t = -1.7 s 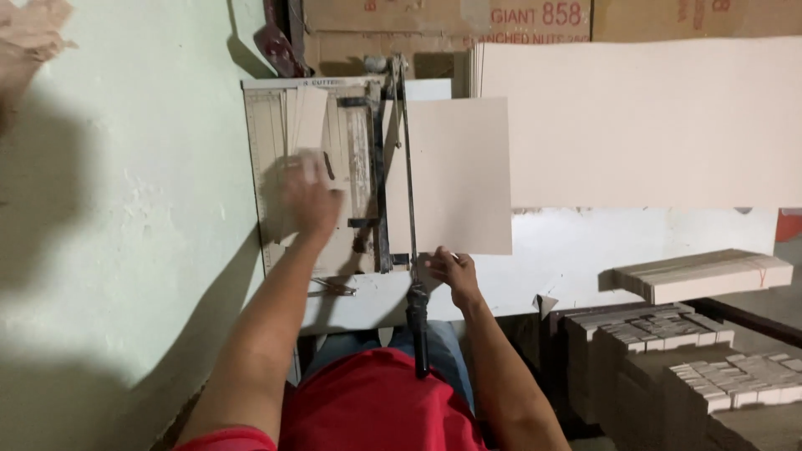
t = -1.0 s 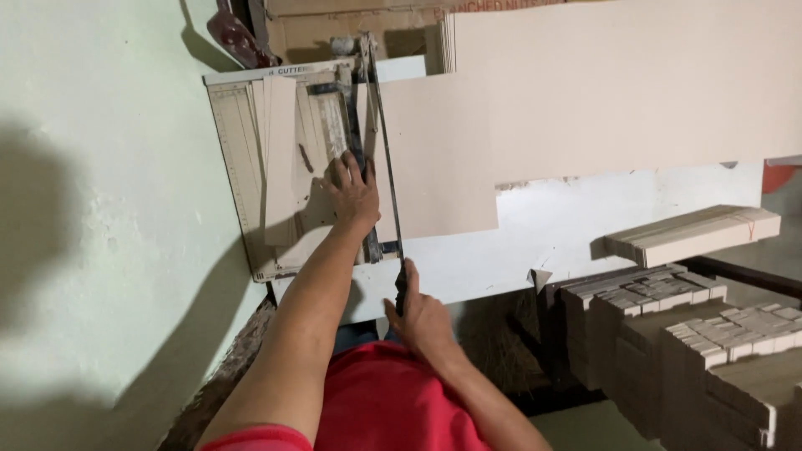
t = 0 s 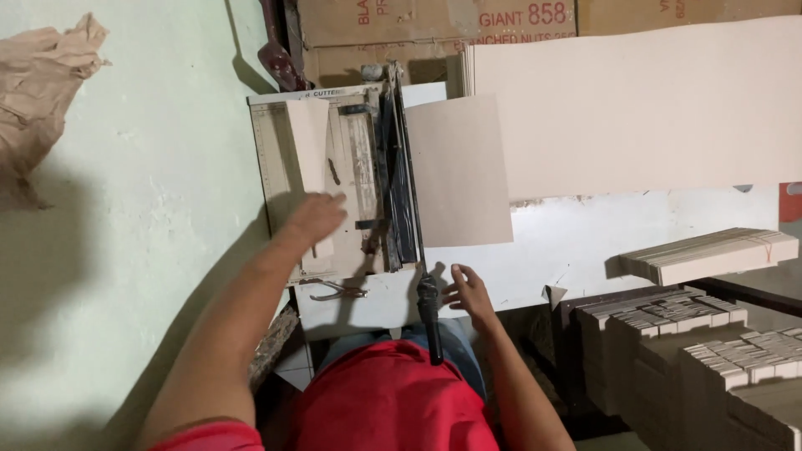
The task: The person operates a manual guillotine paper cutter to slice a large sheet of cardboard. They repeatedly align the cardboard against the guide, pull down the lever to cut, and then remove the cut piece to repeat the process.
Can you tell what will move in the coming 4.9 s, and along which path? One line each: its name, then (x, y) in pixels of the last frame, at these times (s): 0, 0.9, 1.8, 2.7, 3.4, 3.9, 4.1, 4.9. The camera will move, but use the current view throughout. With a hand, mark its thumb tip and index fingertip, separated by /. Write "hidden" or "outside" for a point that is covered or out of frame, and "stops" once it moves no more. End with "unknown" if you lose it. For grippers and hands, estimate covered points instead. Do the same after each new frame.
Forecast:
short beige cardboard sheet: (459, 170) (438, 178) (445, 172) (445, 172) (451, 179) (447, 203) (434, 185) (437, 169)
beige cardboard strip: hidden hidden (398, 178) (398, 178) (304, 184) (297, 180) hidden hidden
left hand: (339, 223)/(339, 220) (367, 201)/(351, 164) (397, 224)/(390, 174) (398, 224)/(392, 171) (341, 224)/(339, 221) (322, 207)/(289, 180) (327, 203)/(300, 171) (398, 221)/(385, 183)
right hand: (454, 263)/(455, 266) (456, 245)/(456, 252) (414, 296)/(425, 267) (413, 301)/(428, 264) (473, 239)/(497, 226) (478, 260)/(487, 240) (470, 244)/(478, 225) (450, 263)/(462, 231)

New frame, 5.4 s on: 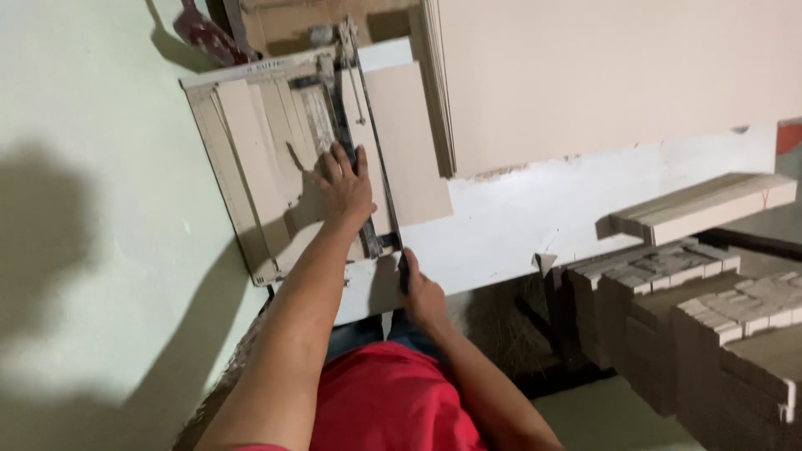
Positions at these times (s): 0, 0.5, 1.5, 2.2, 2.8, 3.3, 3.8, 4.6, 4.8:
short beige cardboard sheet: (407, 144) (407, 144) (389, 156) (395, 149) (395, 149) (395, 149) (404, 147) (407, 160) (386, 154)
beige cardboard strip: (367, 152) (346, 175) (262, 154) hidden hidden hidden hidden hidden hidden
beige cardboard strip: hidden hidden hidden hidden hidden (304, 173) (234, 156) hidden hidden
left hand: (374, 202)/(361, 145) (372, 229)/(369, 234) (302, 189)/(277, 150) (375, 201)/(362, 158) (378, 203)/(364, 146) (358, 232)/(359, 228) (298, 173)/(236, 148) (293, 168)/(244, 141) (354, 183)/(334, 143)
right hand: (407, 286)/(413, 245) (433, 215)/(463, 191) (430, 208)/(432, 197) (410, 249)/(425, 217) (396, 285)/(411, 249) (414, 207)/(437, 186) (407, 211)/(442, 168) (429, 205)/(429, 194) (411, 191)/(413, 184)

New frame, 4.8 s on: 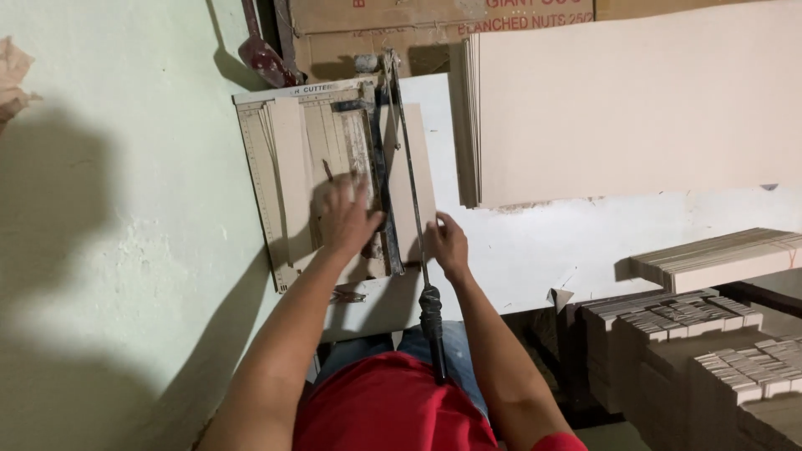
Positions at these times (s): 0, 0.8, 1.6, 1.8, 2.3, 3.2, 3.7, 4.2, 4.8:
short beige cardboard sheet: (411, 183) (409, 174) (425, 177) (423, 177) (422, 187) (399, 178) (396, 175) (403, 186) (357, 227)
beige cardboard strip: hidden hidden (338, 184) (294, 179) (288, 169) hidden hidden hidden hidden
left hand: (379, 209)/(365, 170) (396, 229)/(389, 177) (377, 249)/(377, 248) (328, 221)/(327, 211) (310, 200)/(284, 163) (398, 232)/(390, 179) (396, 231)/(390, 177) (396, 194)/(375, 180) (361, 250)/(359, 247)
right hand: (432, 220)/(434, 213) (402, 321)/(432, 279) (433, 229)/(447, 228) (424, 225)/(446, 213) (431, 233)/(436, 219) (422, 226)/(415, 208) (420, 309)/(429, 274) (423, 336)/(445, 287) (505, 313)/(512, 300)

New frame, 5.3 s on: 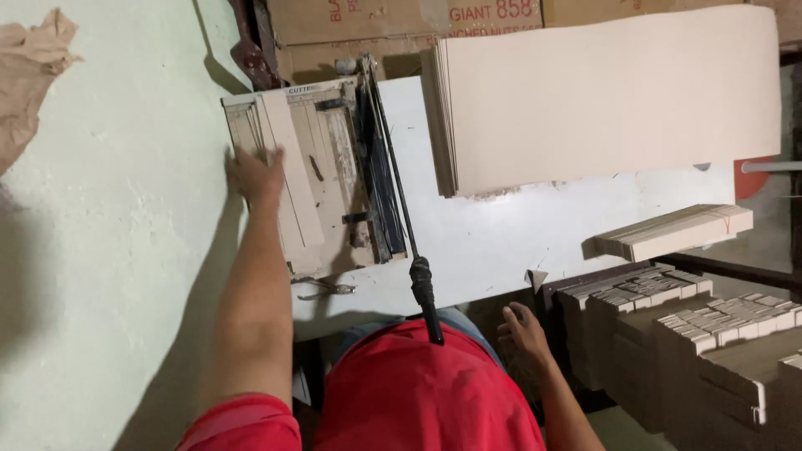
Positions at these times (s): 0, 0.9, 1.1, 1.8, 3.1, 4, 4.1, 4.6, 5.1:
long beige cardboard sheet: (614, 100) (614, 100) (614, 100) (614, 100) (641, 101) (652, 86) (651, 89) (610, 145) (592, 163)
left hand: (280, 149)/(237, 143) (312, 218)/(279, 185) (300, 215)/(273, 186) (300, 224)/(266, 205) (478, 186)/(459, 160) (488, 180)/(472, 174) (489, 180)/(473, 169) (352, 233)/(338, 223) (352, 249)/(342, 238)
right hand: (499, 307)/(508, 304) (382, 257)/(392, 247) (377, 261)/(385, 243) (380, 260)/(393, 239) (507, 183)/(511, 184) (541, 157)/(532, 174) (530, 169)/(527, 181) (492, 236)/(497, 245) (478, 248)/(479, 254)

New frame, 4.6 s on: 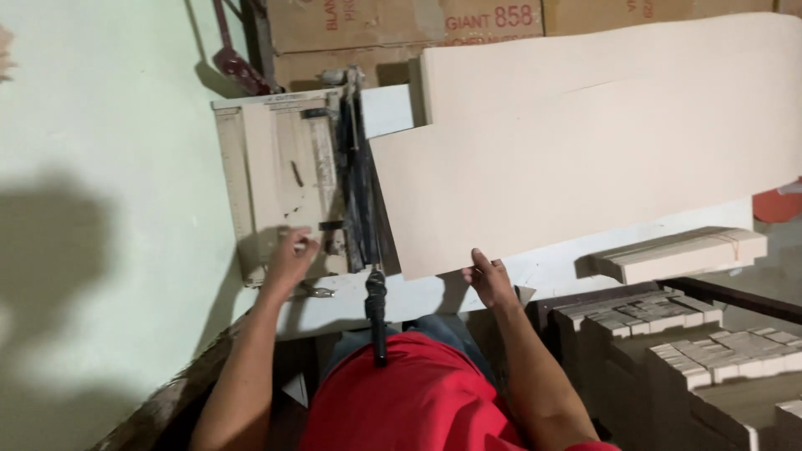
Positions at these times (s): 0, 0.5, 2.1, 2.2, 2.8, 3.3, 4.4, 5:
long beige cardboard sheet: (595, 163) (572, 182) (526, 147) (526, 147) (517, 148) (517, 148) (533, 158) (522, 150)
left hand: (318, 240)/(309, 230) (319, 255)/(313, 244) (361, 222)/(351, 174) (362, 223)/(351, 173) (354, 224)/(349, 173) (350, 191)/(344, 185) (280, 209)/(249, 175) (356, 224)/(345, 180)
right hand: (472, 251)/(478, 260) (457, 262)/(459, 268) (423, 231)/(418, 243) (423, 231)/(417, 242) (363, 309)/(376, 267) (352, 300)/(383, 265) (419, 242)/(419, 249) (371, 262)/(382, 251)

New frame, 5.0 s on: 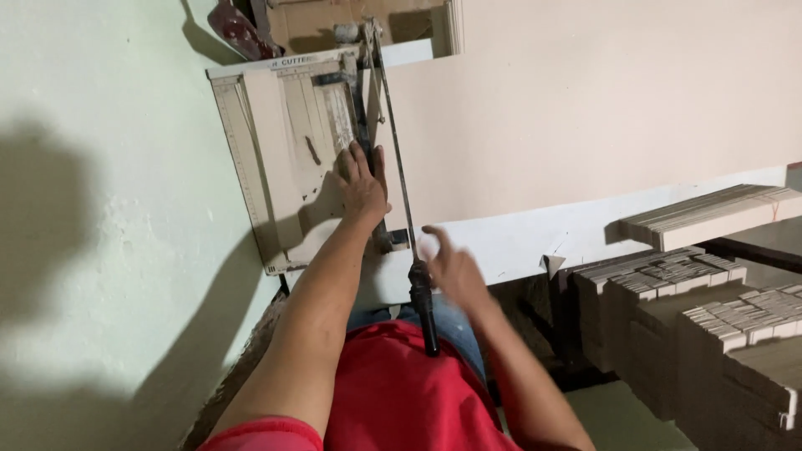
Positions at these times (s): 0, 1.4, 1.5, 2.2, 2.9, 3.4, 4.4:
long beige cardboard sheet: (589, 119) (613, 131) (612, 134) (597, 122) (597, 122) (597, 122) (580, 132)
beige cardboard strip: hidden hidden hidden hidden (383, 150) (298, 163) (266, 144)
left hand: (386, 204)/(370, 156) (286, 206)/(289, 207) (288, 206)/(289, 205) (386, 200)/(374, 147) (387, 197)/(386, 149) (339, 217)/(333, 224) (291, 149)/(243, 124)
right hand: (417, 251)/(424, 235) (498, 215)/(499, 229) (497, 218)/(497, 234) (434, 235)/(438, 232) (401, 285)/(426, 251) (432, 262)/(427, 250) (479, 223)/(484, 227)

